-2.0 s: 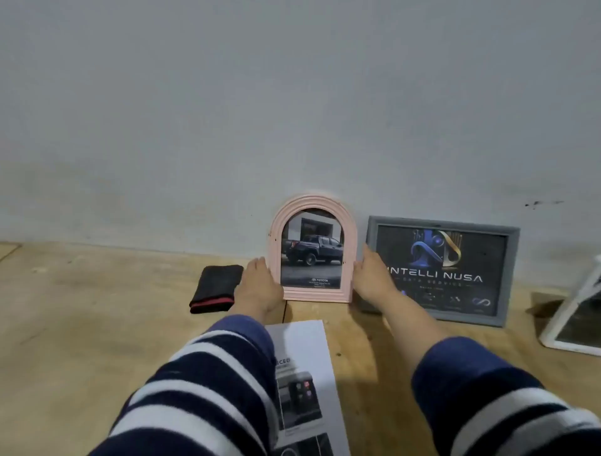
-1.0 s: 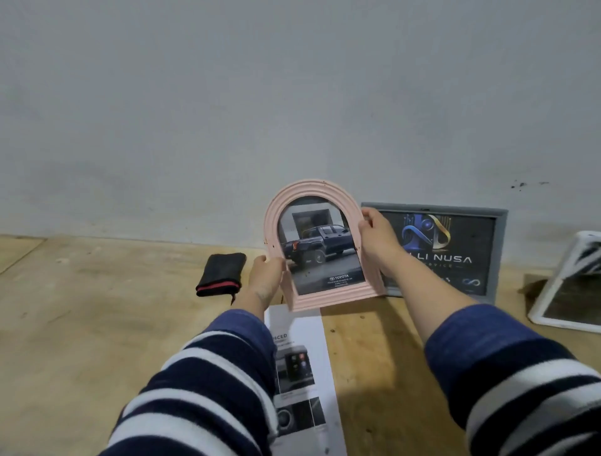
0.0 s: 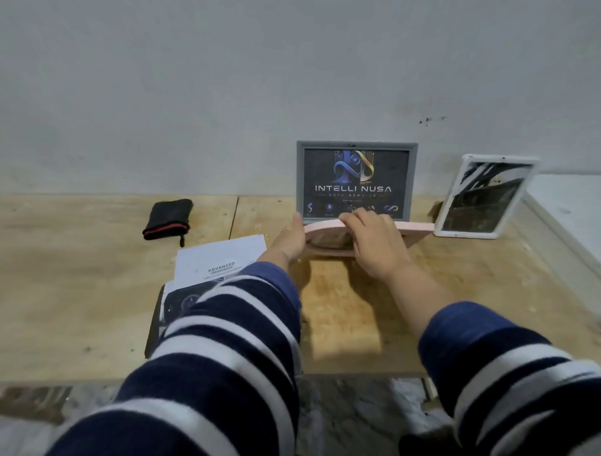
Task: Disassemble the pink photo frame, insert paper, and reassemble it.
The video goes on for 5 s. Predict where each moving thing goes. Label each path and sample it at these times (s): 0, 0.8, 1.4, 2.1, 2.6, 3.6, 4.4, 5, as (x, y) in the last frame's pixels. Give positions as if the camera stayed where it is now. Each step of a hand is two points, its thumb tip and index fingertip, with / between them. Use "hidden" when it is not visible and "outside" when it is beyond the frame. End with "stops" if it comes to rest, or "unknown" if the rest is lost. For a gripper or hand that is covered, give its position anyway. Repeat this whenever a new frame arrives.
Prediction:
pink arched photo frame: (362, 236) (359, 289) (352, 288) stops
brown arched backing board: hidden (362, 289) (356, 289) (356, 286) (357, 283) (487, 305) (503, 309) (502, 314)
left hand: (298, 208)/(302, 236) (308, 287)/(297, 287) (317, 287)/(298, 286) (312, 281)/(291, 288) (303, 282)/(293, 284) (431, 296)/(416, 285) (414, 284)/(397, 269) (332, 299)/(311, 284)
right hand: (358, 235)/(342, 215) (350, 324)/(340, 310) (422, 309)/(407, 294) (415, 303)/(407, 289) (409, 303)/(406, 285) (548, 331)/(552, 323) (456, 304)/(468, 286) (401, 295)/(403, 294)

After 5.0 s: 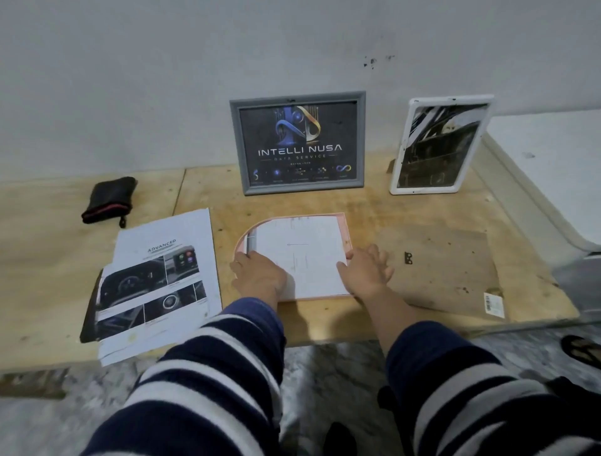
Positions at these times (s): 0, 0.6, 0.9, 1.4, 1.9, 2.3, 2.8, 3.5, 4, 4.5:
dark truck photo with white back: (298, 257) (299, 232) (273, 242) (137, 275) (67, 298) (43, 298) (38, 299) stops
arched car brochure cutout: (150, 291) (150, 291) (150, 291) (150, 291) (150, 291) (150, 291) (148, 291) (144, 295) (124, 285) (193, 248)
left hand: (270, 269)/(251, 255) (264, 254)/(244, 251) (223, 274)/(209, 272) (61, 319)/(63, 309) outside (18, 318)/(32, 303) (58, 305)/(57, 277) (129, 268)/(120, 256) (101, 234)/(105, 227) (152, 242)/(151, 236)
right hand: (342, 260)/(348, 259) (352, 236)/(346, 227) (328, 238)/(319, 233) (180, 265)/(176, 260) (92, 284)/(97, 282) (69, 285)/(58, 295) (129, 281)/(125, 272) (161, 308)/(190, 269) (162, 296)/(190, 258) (262, 245)/(273, 232)

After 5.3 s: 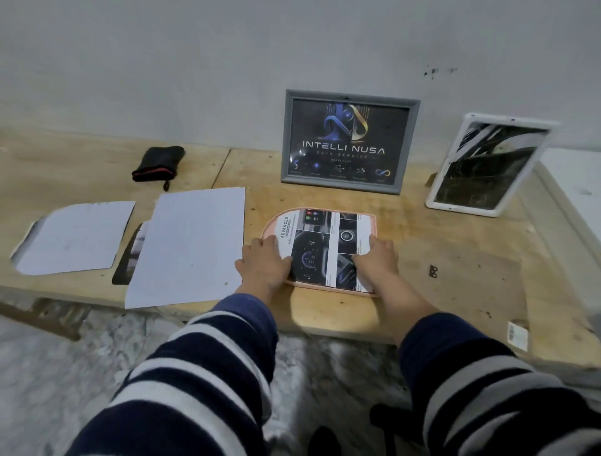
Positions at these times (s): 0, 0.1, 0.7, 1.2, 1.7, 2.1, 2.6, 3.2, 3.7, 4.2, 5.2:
brown arched backing board: (470, 289) (470, 289) (470, 289) (452, 282) (456, 279) (462, 263) (368, 227) (322, 241) (320, 242) (320, 248) (326, 254)
arched car brochure cutout: (323, 249) (326, 248) (336, 246) (351, 256) (351, 256) (351, 256) (351, 256) hidden hidden hidden hidden
left hand: (290, 253)/(274, 237) (299, 260)/(277, 243) (347, 258)/(338, 243) (423, 298)/(404, 262) (422, 299)/(400, 255) (429, 267)/(403, 230) (337, 240)/(308, 210) (292, 252)/(263, 224) (291, 259)/(265, 230) (290, 268)/(270, 239) (310, 239)/(300, 208)
right hand: (357, 255)/(369, 237) (357, 259)/(370, 236) (410, 265)/(415, 248) (499, 320)/(524, 303) (535, 311)/(541, 310) (537, 306)/(540, 287) (426, 244)/(435, 236) (381, 271)/(378, 245) (379, 282)/(374, 250) (371, 281)/(372, 260) (366, 240)/(357, 215)

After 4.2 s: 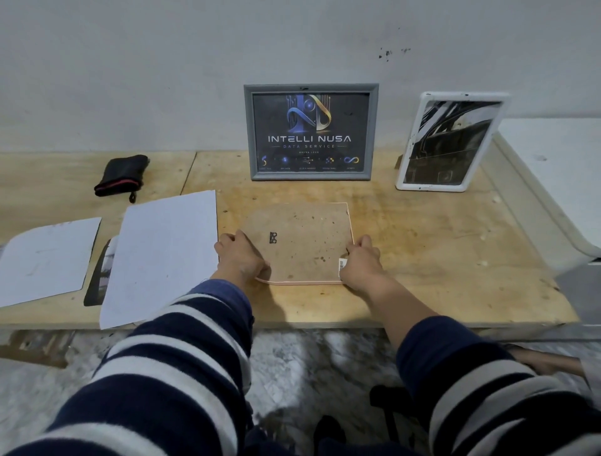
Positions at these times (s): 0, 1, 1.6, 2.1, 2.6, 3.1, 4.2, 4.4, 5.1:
pink arched photo frame: (297, 244) (297, 244) (297, 244) (297, 244) (297, 244) (296, 243) (275, 199) (280, 182) (138, 184)
brown arched backing board: (297, 243) (304, 244) (304, 244) (300, 244) (296, 244) (296, 243) (277, 191) hidden hidden
arched car brochure cutout: hidden hidden hidden hidden hidden hidden hidden (274, 180) (121, 179)
left hand: (268, 266)/(245, 240) (285, 235)/(272, 205) (287, 242)/(279, 210) (280, 244)/(266, 212) (254, 262)/(249, 225) (259, 267)/(238, 220) (176, 169)/(215, 202) (173, 164)/(209, 176) (106, 214)/(116, 206)
right hand: (349, 269)/(348, 248) (340, 229)/(330, 205) (317, 244)/(315, 203) (325, 240)/(312, 205) (284, 271)/(285, 218) (287, 260)/(304, 222) (345, 195)/(341, 179) (345, 186)/(345, 174) (197, 206)/(198, 203)

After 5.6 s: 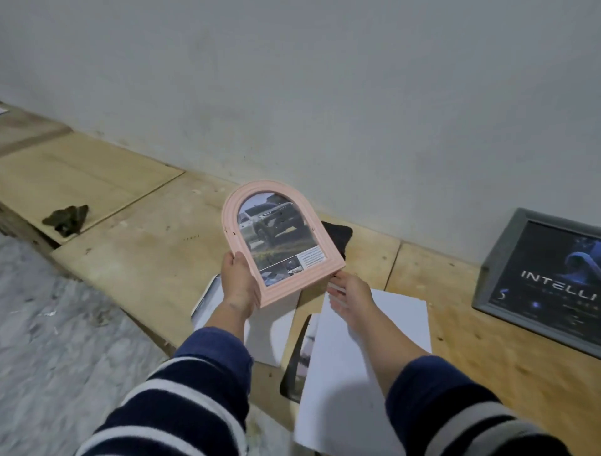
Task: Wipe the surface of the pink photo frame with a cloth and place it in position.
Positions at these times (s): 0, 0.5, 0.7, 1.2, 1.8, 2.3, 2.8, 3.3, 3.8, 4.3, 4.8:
pink arched photo frame: (279, 241) (251, 241) (250, 241) (300, 247) (483, 365) (534, 416) (544, 426) (542, 424) (543, 420) (545, 422) (560, 437)
arched car brochure cutout: (279, 239) (251, 238) (249, 239) (300, 243) (492, 366) (551, 422) (568, 436) (566, 436) (566, 436) (568, 437) (582, 453)
black cloth with red trim: (337, 238) (326, 237) (326, 237) (373, 254) (586, 404) outside outside outside outside outside outside
left hand: (237, 256)/(244, 251) (212, 253)/(220, 253) (210, 253)/(217, 254) (259, 256)/(269, 253) (424, 356)/(439, 365) (488, 383)/(481, 382) outside/(485, 404) outside/(486, 409) outside/(477, 409) outside/(480, 414) (477, 401)/(503, 441)
right hand: (338, 278)/(331, 274) (317, 232)/(338, 227) (310, 243)/(331, 233) (371, 240)/(371, 231) (583, 385)/(572, 360) outside outside/(589, 369) outside/(598, 430) outside outside outside

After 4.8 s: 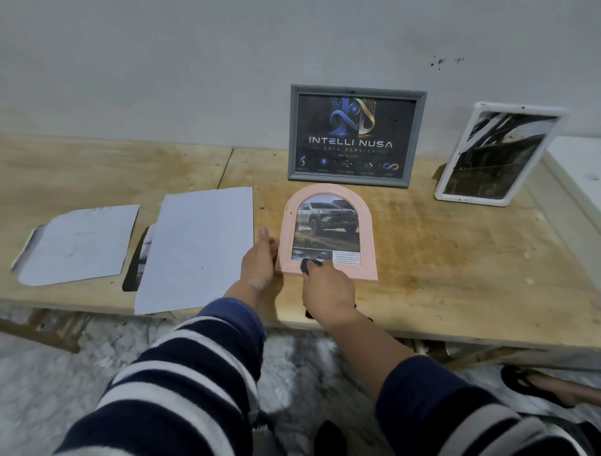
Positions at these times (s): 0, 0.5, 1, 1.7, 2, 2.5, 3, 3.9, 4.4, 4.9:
black cloth with red trim: (311, 270) (328, 238) (316, 213) (292, 234) (302, 255) (302, 202) (306, 201) (307, 257) (348, 205) (305, 198)
left hand: (264, 227)/(286, 245) (293, 248)/(272, 233) (308, 267)/(279, 236) (310, 266)/(272, 233) (310, 267)/(268, 234) (313, 263)/(278, 230) (313, 261)/(275, 229) (315, 270)/(274, 233) (295, 214)/(282, 204) (302, 213)/(288, 206)
right hand: (311, 278)/(309, 269) (314, 219)/(314, 218) (312, 193)/(310, 185) (302, 236)/(289, 224) (305, 246)/(281, 252) (303, 193)/(296, 188) (304, 204)/(289, 194) (307, 258)/(298, 257) (342, 191)/(335, 193) (308, 193)/(292, 192)

